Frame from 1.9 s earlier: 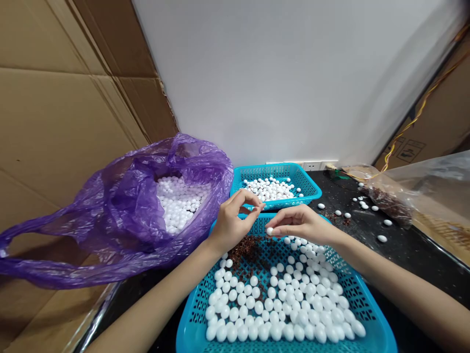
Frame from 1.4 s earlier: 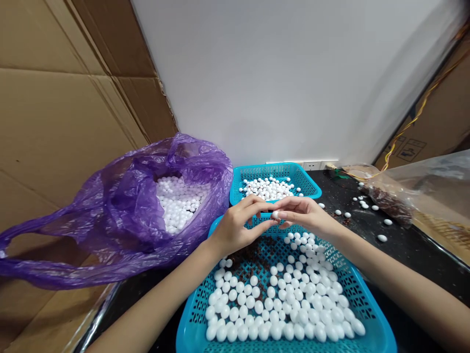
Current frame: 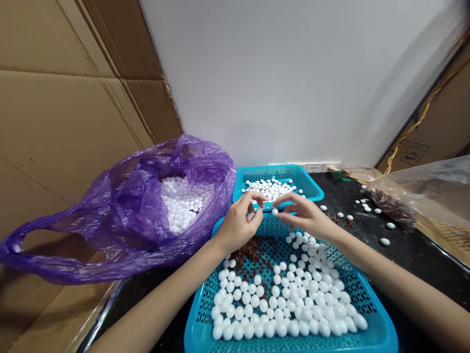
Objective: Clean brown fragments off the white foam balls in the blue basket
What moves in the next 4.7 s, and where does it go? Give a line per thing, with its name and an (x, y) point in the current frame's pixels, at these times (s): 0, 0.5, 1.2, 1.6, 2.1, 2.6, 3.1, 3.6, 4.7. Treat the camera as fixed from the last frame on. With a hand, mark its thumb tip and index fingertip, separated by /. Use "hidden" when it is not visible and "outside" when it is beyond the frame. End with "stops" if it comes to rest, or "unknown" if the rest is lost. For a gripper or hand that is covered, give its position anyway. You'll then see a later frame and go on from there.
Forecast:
white foam ball: hidden hidden (283, 264) (283, 264) (283, 261) (281, 214) stops
left hand: (259, 211)/(265, 204) (262, 214)/(268, 211) (262, 244)/(268, 246) (262, 247)/(262, 248) (269, 243)/(269, 244) (278, 231)/(278, 229) (271, 237)/(273, 241) (267, 251)/(269, 254) (279, 226)/(281, 226)
right hand: (281, 219)/(276, 208) (287, 207)/(282, 196) (283, 217)/(281, 217) (283, 253)/(281, 252) (288, 268)/(283, 261) (282, 218)/(283, 213) (281, 214)/(282, 210) (280, 216)/(281, 212) (285, 216)/(280, 214)

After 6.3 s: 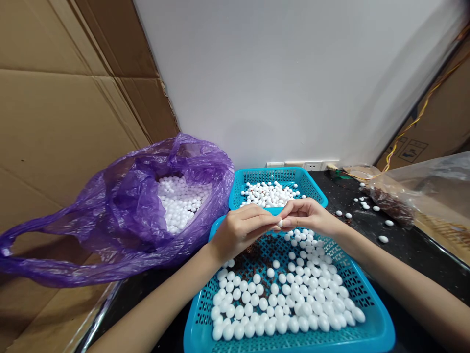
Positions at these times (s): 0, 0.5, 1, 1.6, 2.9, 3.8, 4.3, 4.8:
left hand: (274, 228)/(283, 223) (276, 230)/(283, 218) (277, 231)/(286, 225) (279, 236)/(274, 217) (267, 244)/(275, 245) (267, 255)/(277, 253) (268, 256)/(275, 261) (265, 253)/(269, 255)
right hand: (284, 226)/(280, 222) (284, 221)/(280, 216) (284, 229)/(281, 218) (287, 264)/(282, 252) (293, 264)/(285, 257) (290, 258)/(286, 250) stops

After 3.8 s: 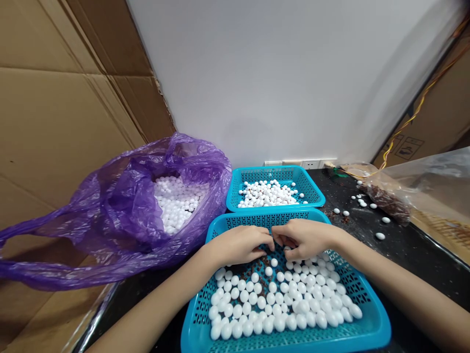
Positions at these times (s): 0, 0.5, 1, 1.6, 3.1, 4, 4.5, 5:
left hand: (264, 254)/(274, 252) (266, 255)/(272, 260) (263, 252)/(267, 254) (262, 249)/(268, 255) (271, 223)/(273, 222) (271, 225)/(272, 225) (271, 225)/(277, 216) (270, 223)/(278, 214)
right hand: (287, 257)/(283, 249) (288, 257)/(284, 249) (288, 256)/(282, 249) (279, 223)/(275, 224) (281, 214)/(276, 213) (280, 220)/(276, 219) (281, 222)/(278, 221) (280, 217)/(276, 217)

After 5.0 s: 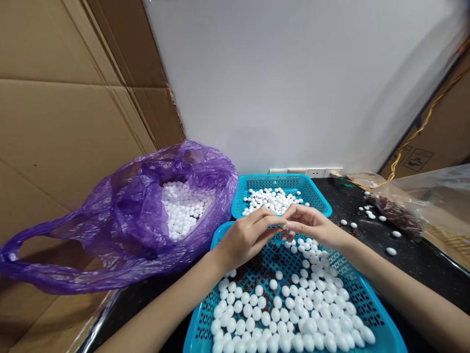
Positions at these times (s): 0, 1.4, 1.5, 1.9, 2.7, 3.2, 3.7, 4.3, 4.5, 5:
white foam ball: hidden hidden hidden hidden hidden hidden (287, 257) (285, 245) stops
left hand: (278, 232)/(286, 224) (263, 252)/(268, 255) (262, 254)/(267, 256) (263, 266)/(265, 264) (266, 275)/(271, 269) (270, 274)/(272, 274) (273, 248)/(274, 249) (280, 243)/(280, 243) stops
right hand: (288, 227)/(284, 226) (289, 237)/(286, 239) (290, 238)/(286, 239) (293, 262)/(286, 261) (298, 283)/(295, 273) (299, 295)/(296, 283) (290, 263)/(289, 255) (288, 251)/(289, 244) stops

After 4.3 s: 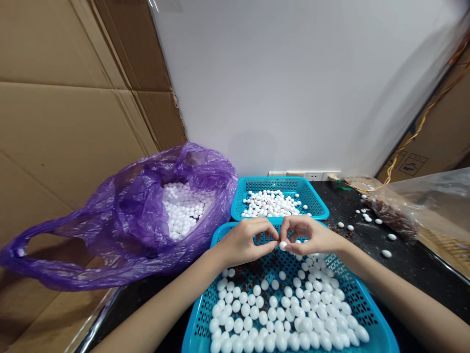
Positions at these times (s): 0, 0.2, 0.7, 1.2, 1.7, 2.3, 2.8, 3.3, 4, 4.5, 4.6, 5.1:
white foam ball: (283, 245) (283, 244) (283, 244) (286, 234) (284, 236) (284, 238) (283, 220) (281, 224) (281, 226) (280, 228) stops
left hand: (277, 243)/(277, 243) (277, 243)/(278, 243) (277, 240)/(277, 241) (273, 267)/(281, 265) (268, 265)/(276, 267) (266, 263)/(270, 267) (273, 225)/(275, 226) (273, 227)/(276, 229) (274, 228)/(275, 231) (275, 229)/(275, 232) (274, 230)/(275, 232) (276, 230)/(269, 229)
right hand: (285, 251)/(286, 244) (286, 252)/(287, 244) (287, 251)/(285, 244) (288, 238)/(289, 231) (288, 241)/(289, 235) (286, 242)/(287, 237) (286, 223)/(282, 218) (286, 224)/(280, 221) (285, 228)/(279, 224) (284, 231)/(279, 227) stops

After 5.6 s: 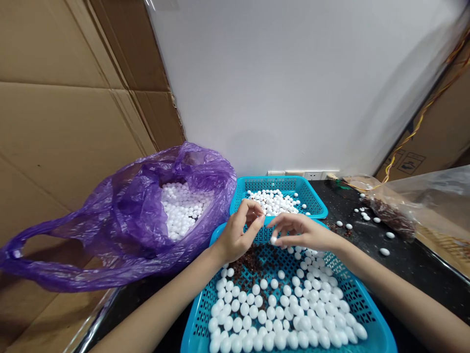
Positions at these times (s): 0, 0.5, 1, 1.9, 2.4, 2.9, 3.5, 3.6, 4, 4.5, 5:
white foam ball: (281, 275) (281, 275) (281, 275) (279, 263) (283, 220) (281, 223) (281, 227) (280, 228) (279, 230) (278, 230) hidden
left hand: (264, 219)/(262, 218) (269, 231)/(273, 231) (262, 266)/(268, 264) (270, 250)/(272, 251) (275, 232)/(276, 232) (276, 233)/(277, 232) (277, 233)/(279, 234) (277, 234)/(279, 234) (276, 234)/(276, 233) (263, 218)/(264, 222) (262, 215)/(263, 220)
right hand: (278, 246)/(268, 233) (285, 215)/(280, 201) (290, 253)/(284, 253) (283, 269)/(280, 263) (285, 224)/(284, 218) (285, 224)/(278, 223) (285, 228)/(276, 226) (284, 229)/(276, 227) (284, 231)/(275, 229) (284, 237)/(272, 223) (288, 207)/(286, 193)

